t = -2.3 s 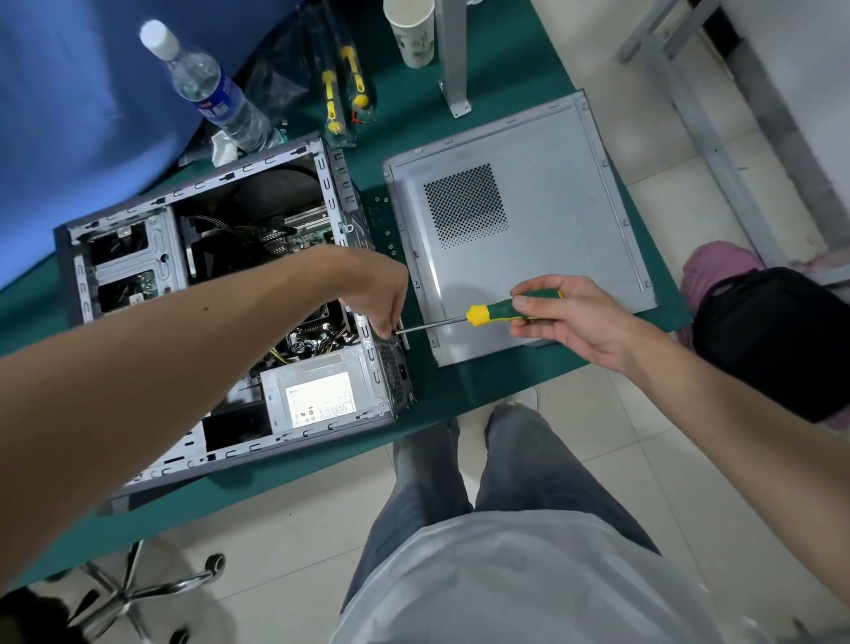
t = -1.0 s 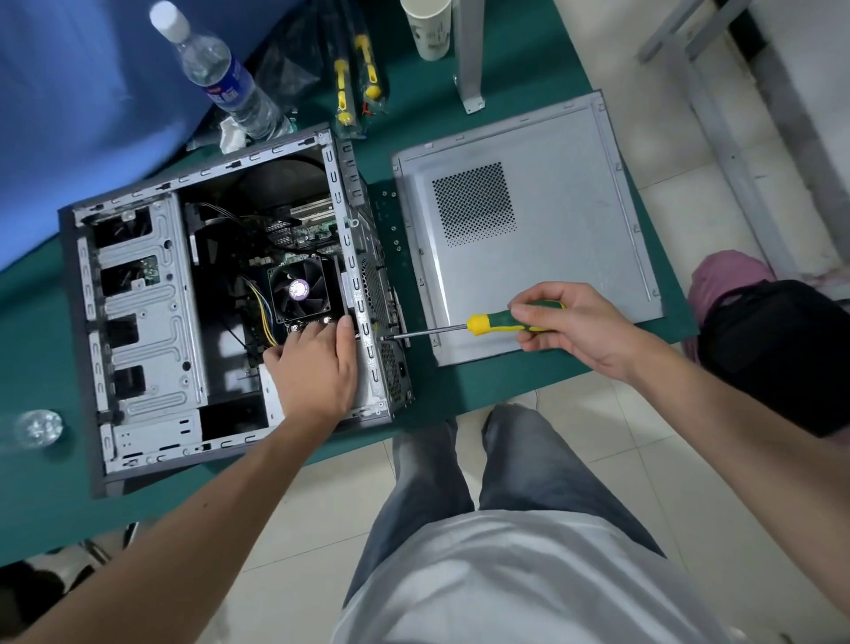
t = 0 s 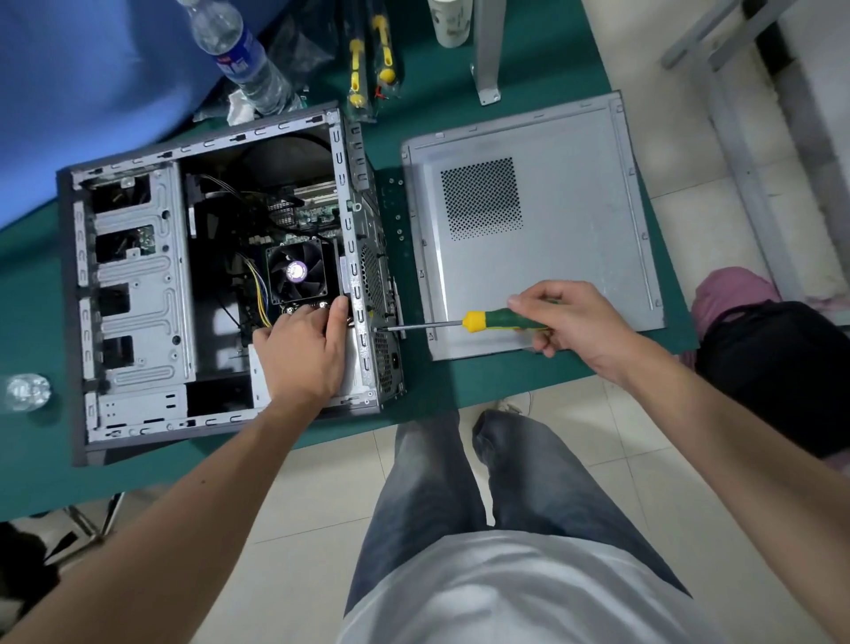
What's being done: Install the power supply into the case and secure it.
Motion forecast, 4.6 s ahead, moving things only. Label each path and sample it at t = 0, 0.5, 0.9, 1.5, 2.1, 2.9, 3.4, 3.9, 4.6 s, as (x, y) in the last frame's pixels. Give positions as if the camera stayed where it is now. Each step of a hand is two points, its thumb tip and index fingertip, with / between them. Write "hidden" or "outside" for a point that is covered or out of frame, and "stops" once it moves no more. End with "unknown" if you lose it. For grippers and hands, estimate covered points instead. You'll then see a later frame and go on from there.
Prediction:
right hand: (505, 303)/(509, 314) (507, 287)/(508, 308) (509, 294)/(510, 296) (508, 284)/(508, 313) (508, 281)/(514, 307) (508, 281)/(508, 311) (508, 286)/(510, 296) (507, 292)/(509, 289) (510, 292)/(511, 310)

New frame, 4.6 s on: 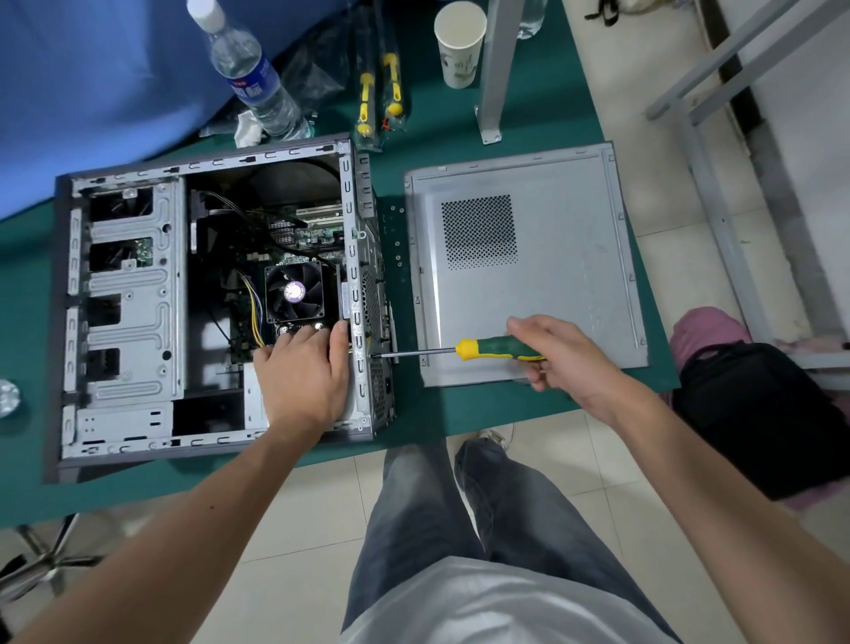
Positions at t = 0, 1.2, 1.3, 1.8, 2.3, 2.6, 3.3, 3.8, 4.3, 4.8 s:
green and yellow screwdriver: (466, 349) (476, 289) (465, 265) (410, 242) (433, 267) (473, 342) (497, 417) (530, 427) (533, 431) (524, 420)
small silver screw: (400, 264) (400, 264) (400, 264) (397, 266) (414, 306) (428, 339) (469, 439) (454, 411) (454, 411) (439, 390)
left hand: (336, 323)/(334, 363) (335, 322)/(334, 363) (335, 321)/(335, 363) (337, 326)/(334, 364) (335, 321)/(333, 362) (335, 316)/(327, 340) (469, 439)/(473, 428) (452, 415)/(448, 403) (452, 414)/(450, 403) (432, 383)/(433, 374)
right hand: (507, 327)/(507, 345) (462, 326)/(459, 317) (449, 309)/(450, 299) (398, 261)/(409, 266) (412, 290)/(416, 288) (438, 360)/(444, 365) (470, 422)/(459, 433) (516, 427)/(552, 461) (527, 434)/(555, 457) (541, 445)/(532, 418)

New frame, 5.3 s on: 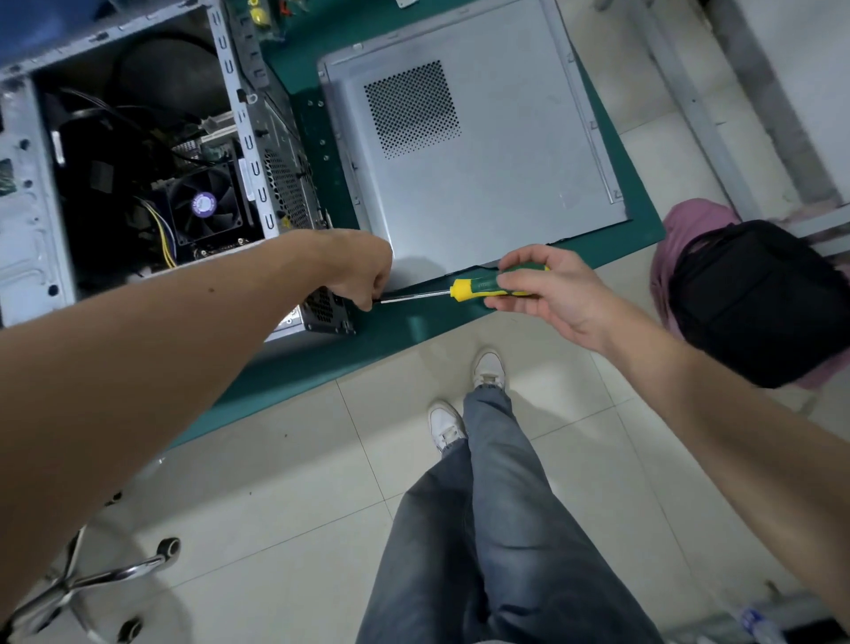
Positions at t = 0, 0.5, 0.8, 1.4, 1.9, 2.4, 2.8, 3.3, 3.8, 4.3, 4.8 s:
green and yellow screwdriver: (461, 289) (438, 304) (440, 311) (439, 309) (434, 306) (441, 308) (438, 313) (436, 308) (432, 299) stops
small silver screw: (376, 301) (360, 322) (361, 325) (359, 324) (357, 315) (361, 318) (359, 324) stops
left hand: (368, 304)/(367, 300) (352, 324)/(356, 320) (350, 327)/(353, 324) (349, 322)/(349, 316) (347, 299)/(349, 298) (352, 317)/(354, 317) (349, 320)/(351, 322) (359, 245)/(361, 243) (288, 224)/(256, 188) stops
right hand: (498, 282)/(501, 271) (469, 288)/(477, 277) (473, 303)/(474, 288) (471, 299)/(472, 289) (468, 302)/(466, 290) (475, 302)/(474, 293) (471, 310)/(470, 297) (469, 304)/(466, 287) (466, 271)/(469, 269) (465, 260)/(476, 286) (462, 270)/(466, 268)

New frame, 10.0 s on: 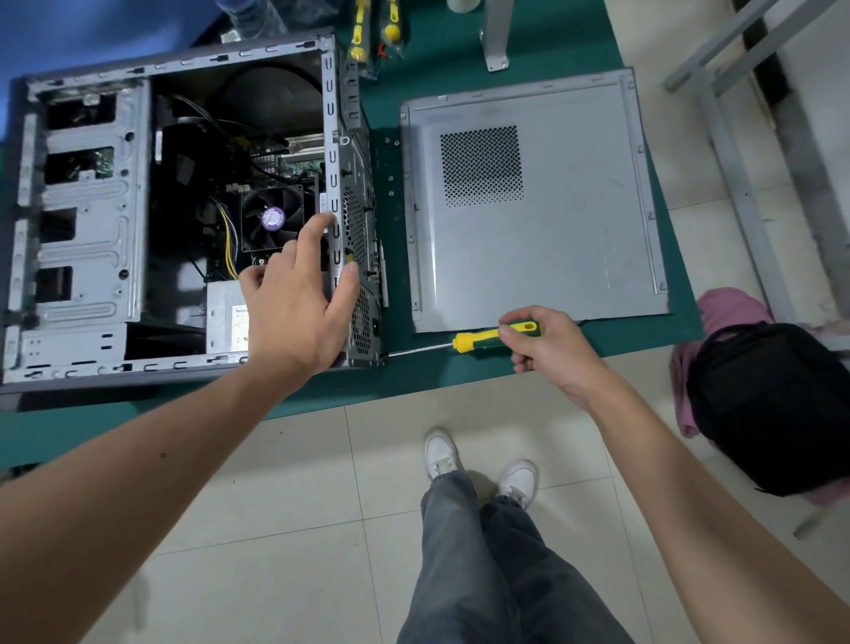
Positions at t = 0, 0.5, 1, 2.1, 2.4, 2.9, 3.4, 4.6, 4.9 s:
green and yellow screwdriver: (464, 343) (464, 348) (465, 347) (407, 162) (398, 159) (444, 227) (451, 224) (501, 290) (510, 286)
small silver screw: (392, 193) (392, 193) (392, 193) (383, 182) (380, 178) (392, 203) (410, 240) (385, 227) (396, 251)
left hand: (345, 260)/(329, 219) (344, 262)/(328, 221) (345, 262)/(327, 221) (345, 176)/(336, 176) (342, 175)/(332, 172) (338, 172)/(316, 158) (422, 260)/(428, 240) (392, 247)/(393, 233) (399, 260)/(401, 252)
right hand: (499, 327)/(499, 325) (496, 332)/(499, 337) (495, 331)/(496, 337) (387, 191)/(396, 196) (390, 187)/(393, 195) (408, 247)/(418, 260) (421, 233)/(418, 263) (496, 298)/(528, 309) (515, 295)/(551, 298)

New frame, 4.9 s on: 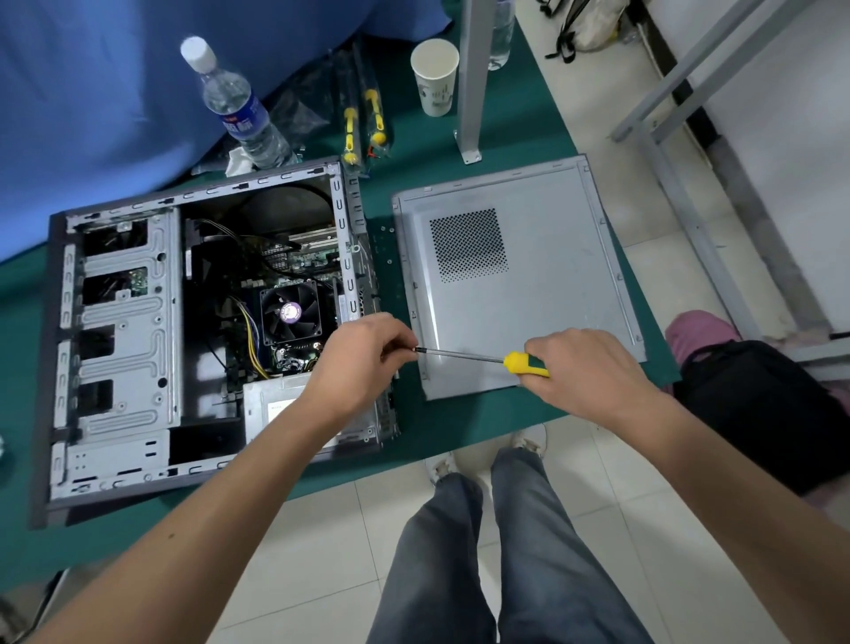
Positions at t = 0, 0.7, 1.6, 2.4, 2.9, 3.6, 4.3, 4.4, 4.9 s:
green and yellow screwdriver: (513, 363) (506, 408) (487, 425) (485, 421) (484, 415) stops
small silver screw: (416, 349) (418, 427) (397, 438) (398, 434) stops
left hand: (414, 350)/(415, 342) (404, 416)/(404, 417) (390, 425)/(383, 413) (393, 420)/(390, 424) (390, 415)/(381, 422) (343, 377)/(334, 383) (352, 373)/(333, 392) stops
right hand: (517, 369)/(549, 372) (544, 407)/(539, 394) (525, 424)/(517, 414) (521, 414)/(513, 409) (519, 405)/(512, 401) (520, 383)/(526, 384) (524, 399)/(524, 387) (518, 383)/(527, 394) (514, 379)/(519, 404)

